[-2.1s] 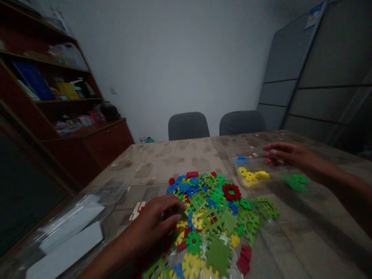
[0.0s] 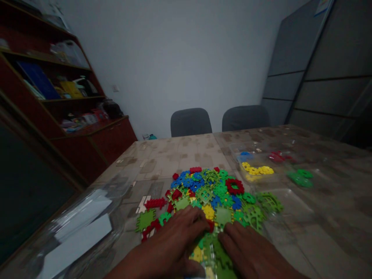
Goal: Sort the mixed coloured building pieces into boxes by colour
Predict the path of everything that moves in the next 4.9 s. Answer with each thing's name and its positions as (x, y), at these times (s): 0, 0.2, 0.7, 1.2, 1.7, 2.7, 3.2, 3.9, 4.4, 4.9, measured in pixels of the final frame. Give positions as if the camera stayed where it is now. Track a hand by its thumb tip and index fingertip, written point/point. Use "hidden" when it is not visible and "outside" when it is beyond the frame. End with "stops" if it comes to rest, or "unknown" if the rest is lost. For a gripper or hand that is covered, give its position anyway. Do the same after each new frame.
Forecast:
stack of light green square pieces: (221, 256) (222, 258) (223, 258) (219, 255) (215, 252) (219, 255) (291, 187) (280, 201) (277, 201) (277, 202)
right hand: (230, 255)/(218, 241) (232, 268)/(218, 238) (230, 272)/(224, 243) (232, 259)/(221, 243) (221, 271)/(208, 229) (224, 271)/(207, 236) (287, 197)/(280, 185) (303, 209)/(275, 191) (297, 207)/(277, 196) (303, 210)/(272, 192)

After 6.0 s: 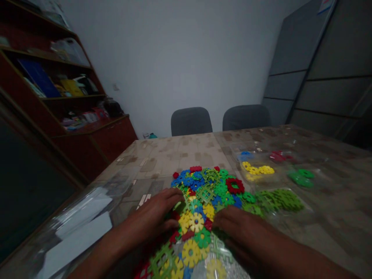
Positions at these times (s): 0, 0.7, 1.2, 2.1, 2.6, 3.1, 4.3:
yellow flower gear: (216, 270) (216, 270) (218, 269) (223, 266) (224, 245) hidden (216, 233)
yellow flower gear: (191, 253) (191, 253) (195, 253) (199, 249) (202, 251) (206, 251) (190, 241)
left hand: (178, 224)/(188, 206) (181, 221)/(189, 216) (188, 274)/(199, 243) (195, 262)/(211, 239) (190, 262)/(206, 244) (196, 260)/(209, 264) (186, 231)/(193, 240)
right hand: (225, 240)/(208, 235) (208, 224)/(205, 223) (226, 277)/outside (237, 265)/(218, 263) (236, 244)/(225, 241) (223, 227)/(221, 231) (225, 234)/(220, 234)

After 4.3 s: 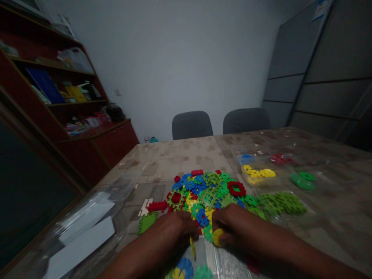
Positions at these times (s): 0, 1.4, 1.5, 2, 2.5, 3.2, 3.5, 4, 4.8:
yellow flower gear: (218, 237) (201, 231) (203, 228) (255, 168) (255, 173) stops
yellow flower gear: (192, 246) (199, 234) (202, 231) (253, 170) (254, 174) stops
small red connector blocks: hidden hidden hidden (253, 257) (253, 257) (253, 257) (253, 257) (246, 251) (236, 242)
red connector block: hidden hidden hidden (193, 231) (193, 231) (196, 231) (198, 235) (201, 235) (211, 237)
left hand: (188, 235)/(195, 245) (197, 221)/(214, 207) (198, 220)/(213, 205) (188, 216)/(202, 208) (179, 228)/(185, 225) (194, 242)/(199, 228) (192, 243)/(198, 233) (198, 245)/(205, 232) (208, 251)/(209, 232)
right hand: (227, 239)/(223, 239) (199, 229)/(193, 220) (205, 223)/(197, 218) (259, 160)/(255, 161) (239, 201)/(236, 203) (215, 225)/(212, 223) (226, 221)/(224, 225) unknown

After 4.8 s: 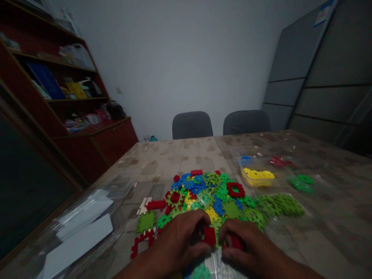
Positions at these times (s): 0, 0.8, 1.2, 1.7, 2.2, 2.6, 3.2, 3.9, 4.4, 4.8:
small red connector blocks: (234, 243) (228, 255) (231, 255) (257, 206) (304, 140) (290, 157) stops
red connector block: (209, 236) (211, 254) (211, 258) (211, 257) stops
light green lattice square: (223, 232) (223, 232) (223, 232) (223, 232) (223, 232) (223, 232) (225, 236) (226, 241) (229, 243) (231, 245)
light green solid square: hidden (179, 217) (179, 217) (179, 217) (179, 217) (179, 217) (181, 221) (185, 227) (186, 230) hidden
left hand: (206, 250)/(207, 232) (208, 265)/(209, 253) (208, 265)/(210, 255) (214, 268)/(215, 261) (205, 259)/(205, 253) (201, 252)/(207, 253) (178, 224)/(184, 223) (180, 229)/(189, 226) (181, 240)/(193, 223) unknown
right hand: (228, 258)/(223, 250) (224, 273)/(217, 256) (232, 265)/(221, 260) (247, 209)/(244, 209) (290, 141)/(295, 147) (285, 146)/(287, 148) (243, 250)/(225, 234) (232, 238)/(224, 239) (215, 242)/(203, 227) (208, 216)/(207, 220)

